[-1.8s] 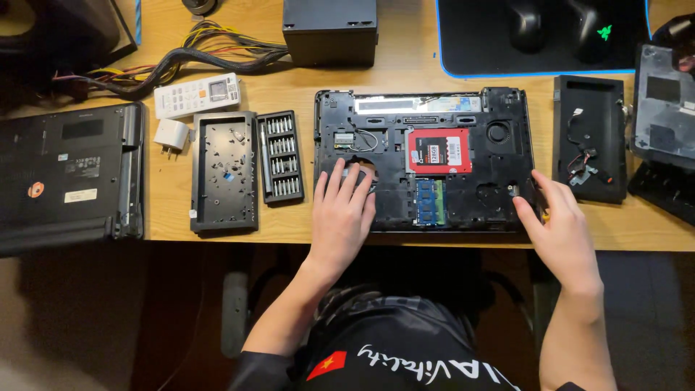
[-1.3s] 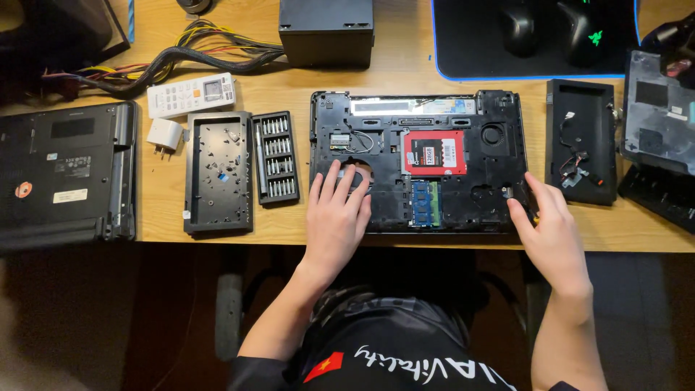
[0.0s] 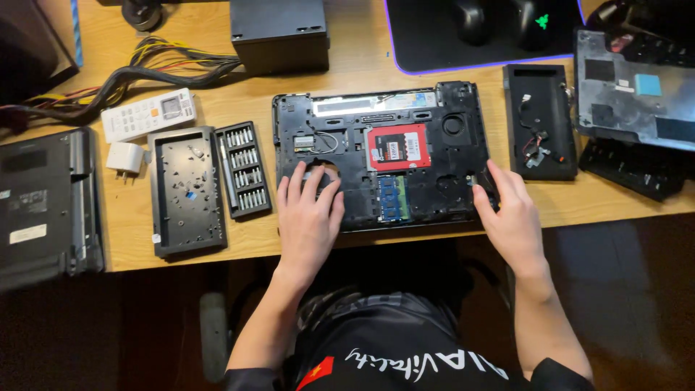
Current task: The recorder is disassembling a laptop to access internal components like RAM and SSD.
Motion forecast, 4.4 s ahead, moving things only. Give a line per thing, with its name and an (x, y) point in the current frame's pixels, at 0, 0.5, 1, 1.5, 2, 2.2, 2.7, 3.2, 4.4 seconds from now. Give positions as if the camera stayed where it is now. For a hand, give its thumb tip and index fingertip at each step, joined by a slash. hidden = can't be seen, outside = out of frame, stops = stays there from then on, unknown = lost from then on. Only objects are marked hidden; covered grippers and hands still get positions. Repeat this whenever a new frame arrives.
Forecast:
yellow-handled screwdriver: (503, 193) (503, 186) (422, 218) (198, 197) (144, 205) (140, 206) (388, 212) (501, 120) (489, 121)
left hand: (339, 197)/(335, 182) (337, 197)/(333, 181) (380, 223)/(375, 201) (196, 196)/(186, 188) (143, 211)/(130, 209) (137, 208)/(126, 208) (379, 224)/(378, 207) (383, 201)/(381, 180) (384, 199)/(383, 179)
right hand: (478, 187)/(493, 161) (484, 182)/(493, 156) (420, 206)/(403, 201) (402, 202)/(390, 190) (401, 199)/(390, 193) (397, 200)/(388, 195) (391, 234)/(388, 205) (501, 132)/(512, 134) (514, 180)/(546, 148)

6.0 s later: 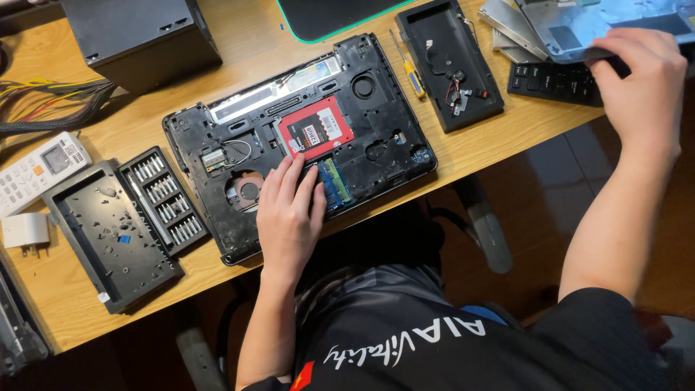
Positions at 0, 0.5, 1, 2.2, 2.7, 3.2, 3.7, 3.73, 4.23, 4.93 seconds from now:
silver precision screwdriver: (148, 209) (148, 209) (148, 209) (148, 209) (148, 209) (145, 213) (142, 217) (142, 217) (140, 222) (107, 236)
laptop bottom cover panel: (608, 24) hidden hidden (495, 8) stops
left hand: (319, 185)/(311, 167) (314, 183)/(302, 164) (292, 219)/(274, 192) (119, 195)/(104, 180) (114, 189)/(101, 172) (120, 194)/(105, 182) (123, 188)/(110, 179) (123, 187)/(111, 181) (126, 192)/(111, 179) (73, 208)/(61, 203)

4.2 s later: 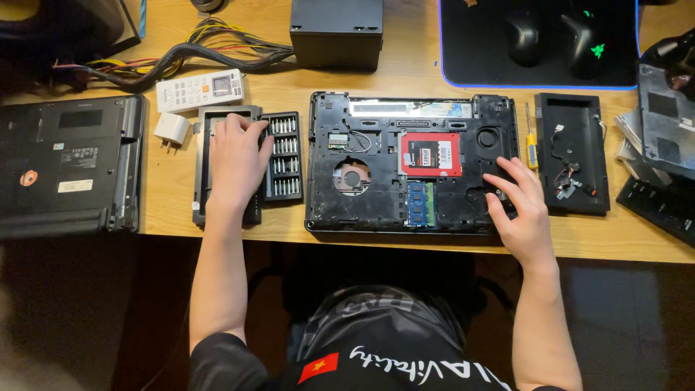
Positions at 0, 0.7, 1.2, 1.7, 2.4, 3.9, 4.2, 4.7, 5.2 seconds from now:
silver precision screwdriver: (267, 168) (264, 168) (391, 243) (428, 215) (418, 214) (414, 207) (432, 209) (429, 237) (436, 243)
left hand: (271, 141)/(266, 126) (256, 134)/(250, 127) (390, 227)/(389, 217) (261, 150)/(257, 137) (290, 185)/(285, 161) (277, 152)/(278, 145) (310, 177)/(310, 172) (398, 229)/(406, 216) (403, 240)/(406, 226)
right hand: (488, 197)/(488, 177) (486, 199)/(488, 178) (403, 250)/(402, 231) (433, 219)/(438, 207) (428, 216)/(429, 204) (423, 215)/(425, 203) (432, 220)/(441, 207) (438, 241)/(433, 227) (437, 246)/(433, 234)

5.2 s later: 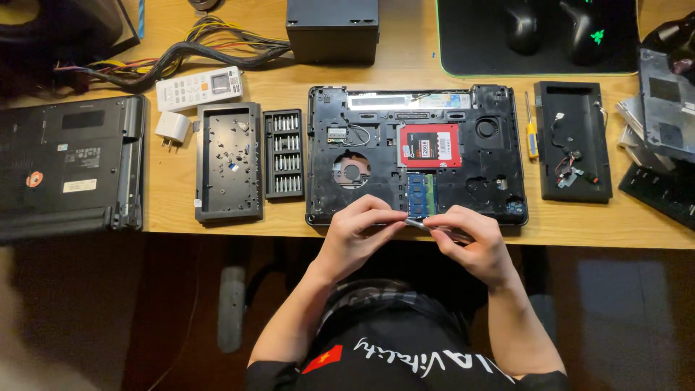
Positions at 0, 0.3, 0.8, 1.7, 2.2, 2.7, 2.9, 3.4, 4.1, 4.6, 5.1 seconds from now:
silver precision screwdriver: (432, 228) (432, 231) (434, 236) (449, 155) (429, 159) (428, 157) (428, 158) (416, 159) (407, 157) (401, 156) (403, 161)
left hand: (401, 227)/(403, 214) (398, 237)/(405, 221) (403, 243)/(409, 226) (406, 207)/(401, 176) stops
right hand: (434, 233)/(430, 222) (436, 237)/(435, 224) (436, 242)/(431, 231) (451, 160)/(447, 147) (435, 163)/(432, 152) (428, 158)/(426, 148) (429, 158)/(426, 148) (409, 148)/(420, 143) (408, 144)/(405, 133) (396, 149)/(416, 138) (404, 157)/(402, 139)

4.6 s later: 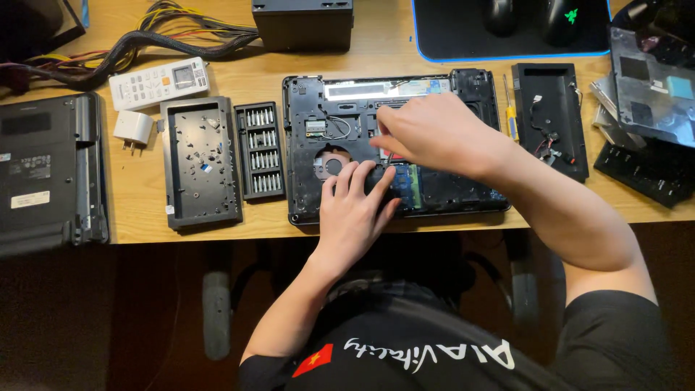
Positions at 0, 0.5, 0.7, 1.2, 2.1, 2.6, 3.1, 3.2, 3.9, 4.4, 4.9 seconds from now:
silver precision screwdriver: (386, 150) (389, 156) (393, 152) (403, 145) (428, 137) (459, 172) (461, 175) (461, 177) (458, 177) (457, 173) (425, 158)
left hand: (395, 202)/(390, 170) (396, 203)/(391, 170) (396, 203)/(391, 169) (397, 202)/(392, 168) (383, 178)/(386, 159) (380, 165)/(381, 165) (389, 169)/(386, 166) (389, 172)/(385, 168) (390, 175)/(380, 170) (378, 185)/(377, 174) (397, 208)/(386, 172)
right hand: (381, 142)/(400, 130) (391, 151)/(387, 133) (388, 143)/(398, 126) (395, 154)/(398, 134) (433, 141)/(429, 128) (470, 175)/(466, 166) (473, 179)/(468, 169) (473, 180)/(467, 170) (468, 181)/(464, 170) (470, 176)/(465, 166) (437, 159)/(433, 148)

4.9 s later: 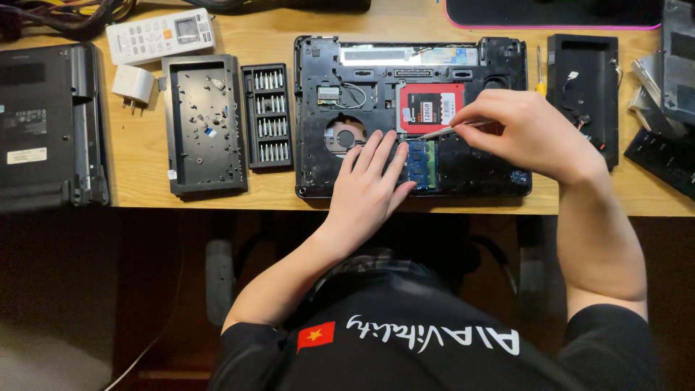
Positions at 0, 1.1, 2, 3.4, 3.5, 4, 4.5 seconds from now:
silver precision screwdriver: (447, 130) (424, 117) (428, 122) (476, 161) (469, 184) (456, 185) (451, 182)
left hand: (410, 183)/(402, 144) (410, 183)/(405, 145) (410, 182)/(405, 144) (422, 179)/(428, 167) (427, 187)/(432, 174) (423, 197)/(432, 181) (409, 199)/(422, 183)
right hand: (460, 132)/(457, 121) (415, 123)/(423, 107) (436, 131)/(435, 114) (468, 180)/(449, 155) (456, 187)/(441, 173) (437, 195)/(442, 182) (431, 191)/(430, 189)

